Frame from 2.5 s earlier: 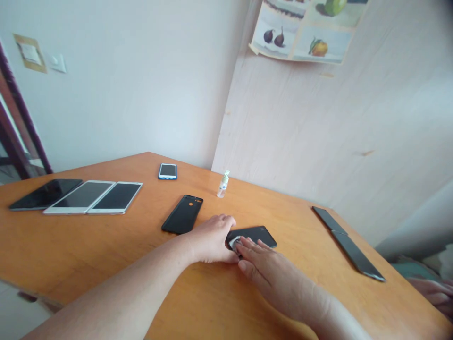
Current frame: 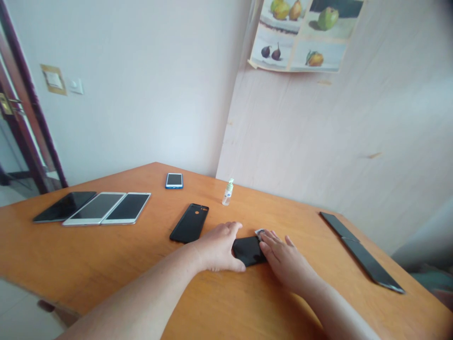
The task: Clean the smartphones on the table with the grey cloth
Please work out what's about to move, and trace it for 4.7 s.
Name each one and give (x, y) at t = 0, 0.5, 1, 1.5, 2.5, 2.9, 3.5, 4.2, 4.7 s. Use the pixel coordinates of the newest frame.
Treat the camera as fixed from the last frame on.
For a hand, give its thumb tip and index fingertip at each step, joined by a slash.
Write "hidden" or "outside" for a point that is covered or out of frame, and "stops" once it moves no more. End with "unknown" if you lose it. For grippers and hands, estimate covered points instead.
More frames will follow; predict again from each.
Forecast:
small grey cloth: (260, 233) (266, 234) (264, 234) (255, 232) (246, 252) (249, 253) (239, 256) (262, 245) (248, 245)
left hand: (245, 272)/(242, 229) (244, 272)/(243, 228) (243, 272)/(243, 228) (242, 271)/(243, 228) (241, 274)/(241, 245) (240, 273)/(244, 246) (238, 271)/(243, 247) (237, 271)/(243, 247) (237, 268)/(243, 234)
right hand: (263, 247)/(257, 237) (266, 247)/(260, 237) (263, 244)/(258, 237) (258, 245)/(252, 235) (256, 268)/(242, 257) (260, 273)/(245, 262) (252, 274)/(238, 267) (267, 257)/(257, 253) (256, 258)/(246, 248)

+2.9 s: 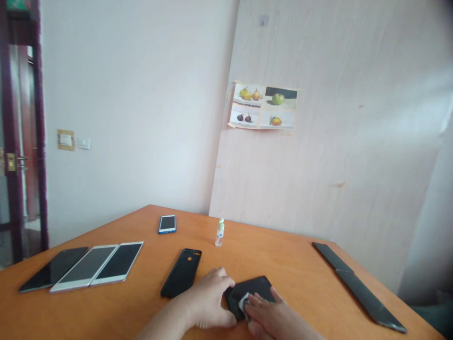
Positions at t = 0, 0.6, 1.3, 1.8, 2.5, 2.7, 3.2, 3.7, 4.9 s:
small grey cloth: (243, 302) (235, 307) (257, 290) (242, 292) (255, 276) (231, 287) (248, 283) (262, 288) (244, 291)
left hand: (236, 328)/(238, 294) (233, 327)/(237, 295) (232, 326)/(237, 295) (232, 323)/(237, 279) (234, 322)/(235, 267) (235, 320)/(235, 264) (235, 320)/(235, 267) (234, 319)/(235, 269) (232, 314)/(237, 275)
right hand: (255, 327)/(240, 314) (248, 329)/(234, 322) (261, 305)/(253, 301) (250, 308)/(241, 296) (257, 287)/(250, 279) (240, 302)/(229, 289) (252, 303)/(245, 287) (266, 311)/(258, 301) (251, 316)/(244, 304)

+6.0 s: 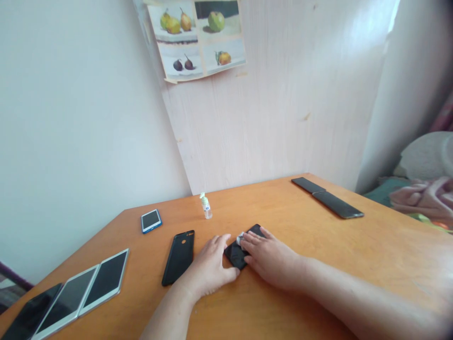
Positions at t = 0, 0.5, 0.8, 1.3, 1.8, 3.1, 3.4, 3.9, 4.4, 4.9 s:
black smartphone: (245, 246) (245, 246) (245, 246) (247, 240) (245, 235) (244, 236) (244, 237) (246, 238) stops
small grey cloth: (241, 239) (255, 232) (253, 240) (265, 222) (264, 218) (258, 220) (248, 226) (254, 222) (265, 217) (262, 218)
left hand: (234, 269)/(233, 239) (237, 272)/(237, 249) (241, 272)/(238, 251) (236, 257)/(236, 254) (229, 240)/(231, 249) (231, 246)/(230, 255) (231, 247)/(231, 254) (234, 249)/(234, 257) stops
right hand: (248, 257)/(238, 243) (264, 250)/(260, 249) (264, 244)/(263, 250) (265, 221)/(266, 228) (260, 214)/(266, 222) (259, 219)/(255, 222) (252, 228)/(245, 228) (257, 223)/(253, 228) (263, 214)/(266, 224) (260, 215)/(263, 225)

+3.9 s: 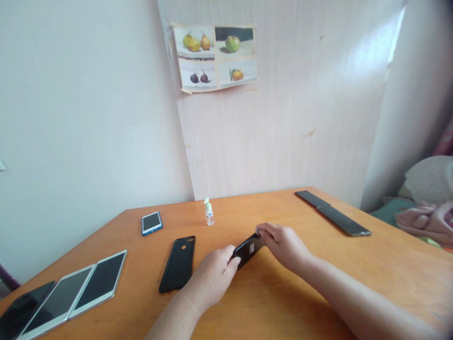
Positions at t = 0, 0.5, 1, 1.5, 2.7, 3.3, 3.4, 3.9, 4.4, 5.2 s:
small grey cloth: (258, 232) (270, 228) (267, 228) (271, 242) (258, 232) (239, 240) (247, 234) (243, 239) (246, 234) (254, 234)
left hand: (237, 259)/(236, 268) (238, 260)/(236, 269) (238, 260)/(235, 269) (236, 259)/(234, 267) (236, 256)/(236, 260) (238, 253)/(239, 256) (238, 253)/(238, 257) (236, 251)/(237, 256) (236, 253)/(236, 257) (233, 247)/(233, 254)
right hand: (262, 233)/(257, 238) (268, 224)/(271, 235) (266, 225)/(268, 236) (272, 238)/(272, 243) (263, 229)/(261, 227) (248, 255)/(235, 247) (251, 247)/(241, 241) (251, 256)/(238, 245) (251, 252)/(240, 238) (256, 249)/(246, 239)

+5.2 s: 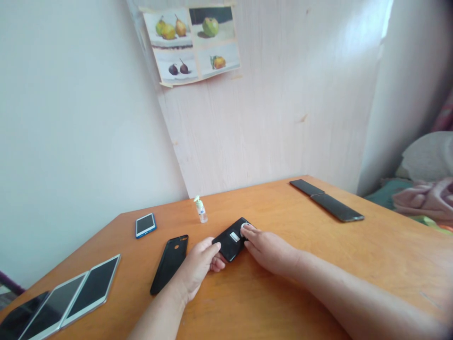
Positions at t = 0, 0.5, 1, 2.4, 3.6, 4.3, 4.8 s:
small grey cloth: (245, 229) (248, 226) (248, 221) (244, 237) (247, 238) (251, 230) (257, 217)
left hand: (223, 244)/(224, 250) (224, 245)/(225, 252) (229, 250)/(229, 254) (219, 246)/(223, 246) (215, 246)/(218, 241) (220, 239)/(223, 242) (230, 251)/(230, 255)
right hand: (247, 244)/(238, 234) (248, 241)/(239, 232) (247, 236)/(238, 225) (252, 236)/(244, 238) (252, 240)/(248, 241) (256, 228)/(250, 234) (258, 216)/(256, 219)

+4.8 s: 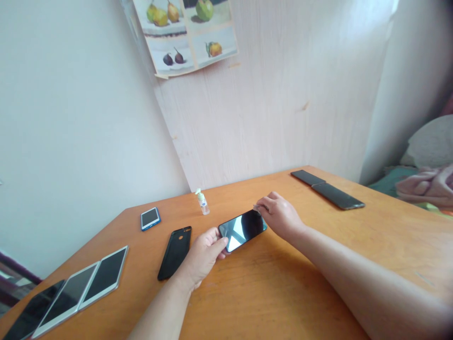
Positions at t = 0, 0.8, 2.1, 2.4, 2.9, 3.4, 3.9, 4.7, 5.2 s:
small grey cloth: (258, 208) (238, 217) (241, 213) (233, 223) (234, 224) (240, 221) (236, 224) (245, 212) (243, 219)
left hand: (231, 240)/(231, 243) (232, 239)/(233, 239) (230, 240)/(232, 239) (228, 239)/(230, 237) (227, 239)/(229, 235) (226, 239)/(228, 234) (226, 239)/(228, 235) stops
right hand: (258, 207)/(257, 209) (250, 238)/(235, 220) (255, 236)/(240, 216) (251, 249)/(233, 227) (250, 250)/(234, 229) (247, 244)/(238, 226) (245, 244)/(233, 228) (251, 230)/(242, 216) (252, 232)/(240, 223)

